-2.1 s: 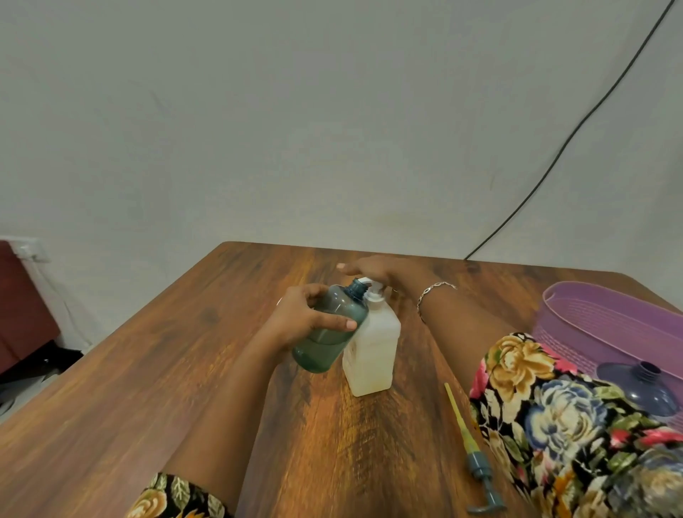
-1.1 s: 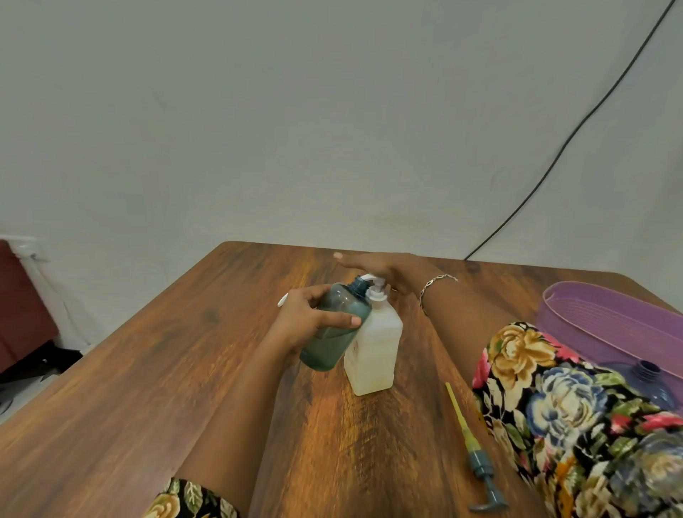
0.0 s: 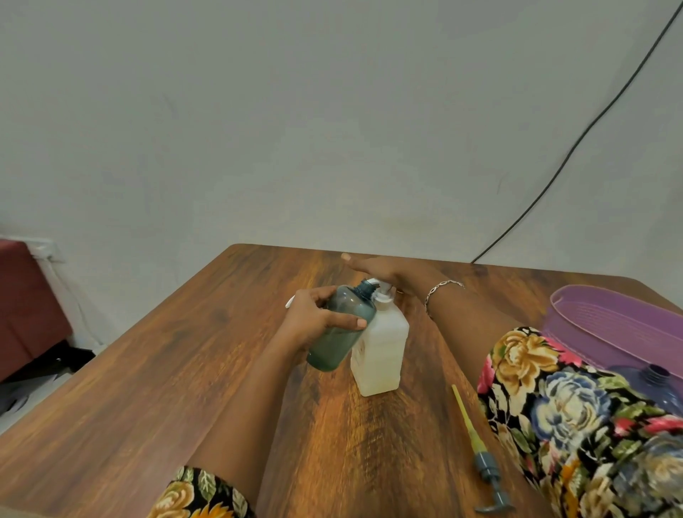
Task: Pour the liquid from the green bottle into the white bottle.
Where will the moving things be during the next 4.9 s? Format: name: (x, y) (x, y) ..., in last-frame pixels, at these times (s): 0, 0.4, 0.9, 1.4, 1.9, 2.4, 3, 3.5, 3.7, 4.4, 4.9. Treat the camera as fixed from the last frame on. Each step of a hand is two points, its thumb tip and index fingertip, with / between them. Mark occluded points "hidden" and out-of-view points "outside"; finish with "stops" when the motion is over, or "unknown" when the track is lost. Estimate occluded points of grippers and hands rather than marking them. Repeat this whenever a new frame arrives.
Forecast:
green translucent bottle: (341, 327) (341, 322) (338, 320) (338, 320) (339, 318) stops
left hand: (366, 323)/(358, 297) (367, 320)/(359, 291) (366, 320)/(360, 295) (365, 321)/(357, 290) (365, 319)/(352, 281) (362, 315)/(352, 278) (362, 316)/(353, 283) (362, 314)/(357, 284) (361, 318)/(355, 289) (357, 316)/(349, 283) (359, 316)/(357, 285)
right hand: (341, 253)/(356, 266) (343, 252)/(360, 274) (350, 256)/(369, 285) (368, 281)/(365, 279) (359, 272)/(359, 272) (352, 260)/(360, 280) (373, 278)/(367, 274) (350, 254)/(362, 274) (361, 260)/(363, 265) (363, 243)/(370, 277) (345, 247)/(356, 273)

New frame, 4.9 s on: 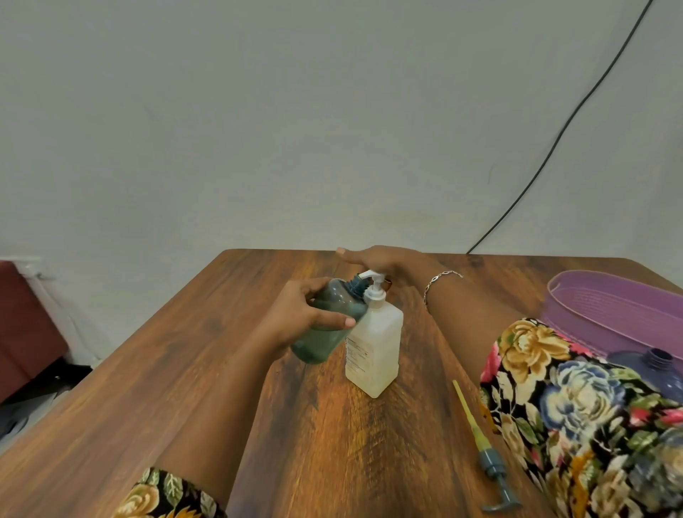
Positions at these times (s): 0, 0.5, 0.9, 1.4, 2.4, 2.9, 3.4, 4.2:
left hand: (352, 320)/(349, 287) (359, 322)/(353, 298) (356, 323)/(351, 297) (353, 323)/(348, 297) (359, 324)/(352, 300) stops
right hand: (335, 248)/(348, 274) (349, 273)/(347, 291) (334, 270)/(345, 295) (334, 267)/(348, 292) (341, 274)/(344, 292) (344, 278)/(353, 291) (339, 279)/(348, 295) (333, 269)/(347, 286)

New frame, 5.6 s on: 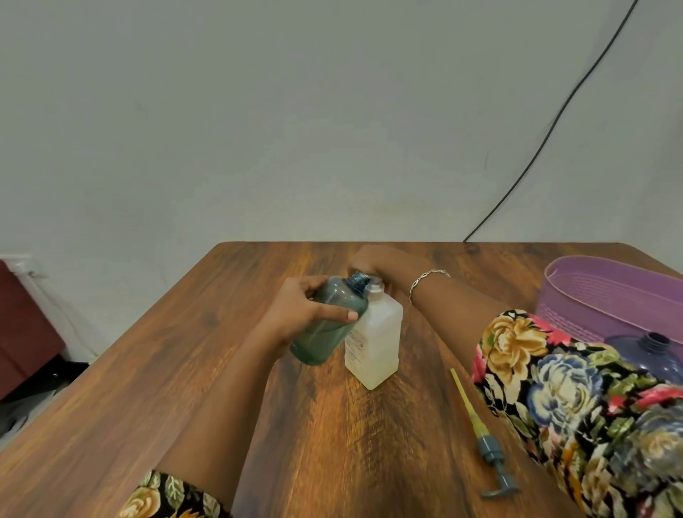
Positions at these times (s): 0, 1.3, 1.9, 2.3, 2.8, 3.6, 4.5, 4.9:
right hand: (354, 277)/(361, 288) (339, 264)/(347, 271) (332, 257)/(344, 267) (338, 257)/(352, 270) (340, 269)/(348, 283) (347, 258)/(352, 270) (345, 254)/(356, 267) (356, 262)/(363, 275)

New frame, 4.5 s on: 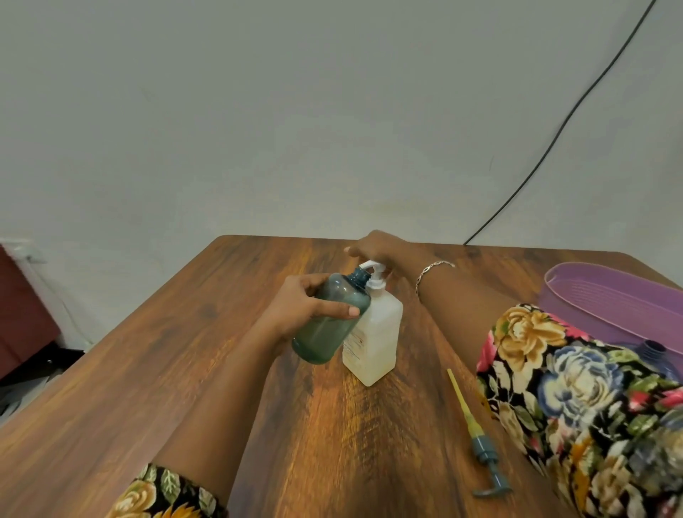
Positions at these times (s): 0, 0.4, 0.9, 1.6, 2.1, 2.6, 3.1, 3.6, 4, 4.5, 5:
right hand: (348, 250)/(358, 265) (358, 260)/(365, 273) (353, 261)/(359, 274) (352, 257)/(359, 272) (346, 255)/(359, 269) (335, 255)/(345, 261) (347, 256)/(356, 269) (348, 264)/(360, 279) (340, 271)/(348, 285) (330, 258)/(343, 274) (330, 254)/(340, 277)

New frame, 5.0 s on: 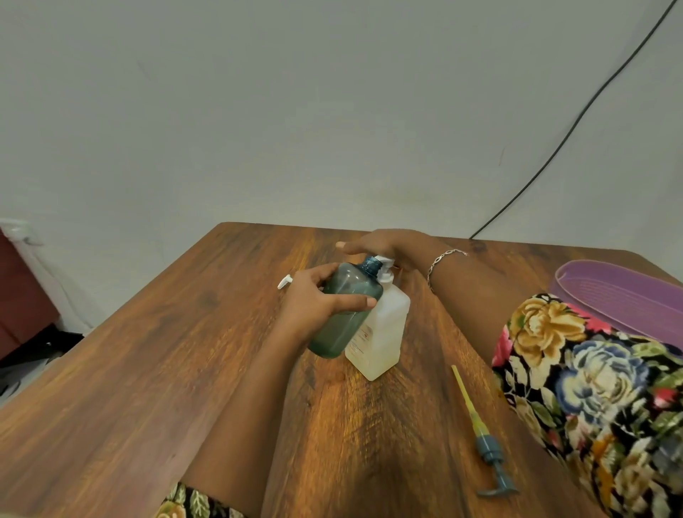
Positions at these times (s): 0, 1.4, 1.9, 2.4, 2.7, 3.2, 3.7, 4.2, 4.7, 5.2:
right hand: (336, 244)/(346, 269) (339, 249)/(343, 266) (335, 240)/(350, 265) (332, 237)/(349, 267) (352, 252)/(362, 272) (341, 244)/(352, 257) (343, 251)/(352, 266) (347, 243)/(354, 251) (356, 247)/(365, 262) (358, 246)/(366, 256)

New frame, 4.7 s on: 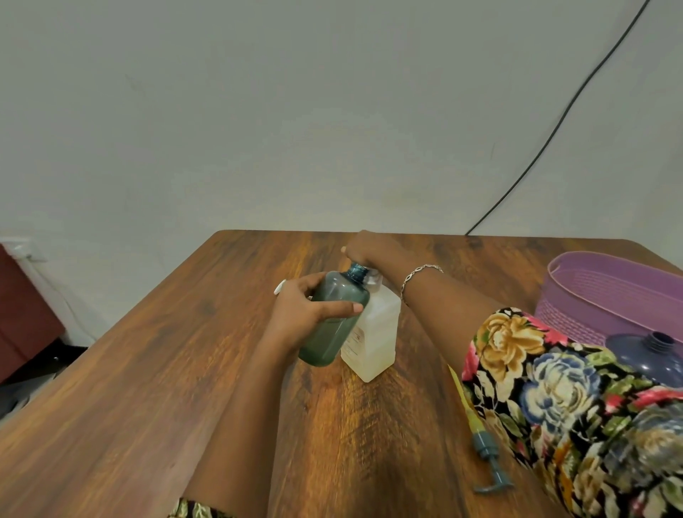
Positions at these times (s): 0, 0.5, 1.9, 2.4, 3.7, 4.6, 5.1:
right hand: (346, 250)/(355, 264) (348, 249)/(357, 258) (351, 255)/(358, 268) (355, 255)/(359, 271) (348, 254)/(356, 266) (337, 224)/(354, 240) (336, 231)/(355, 249)

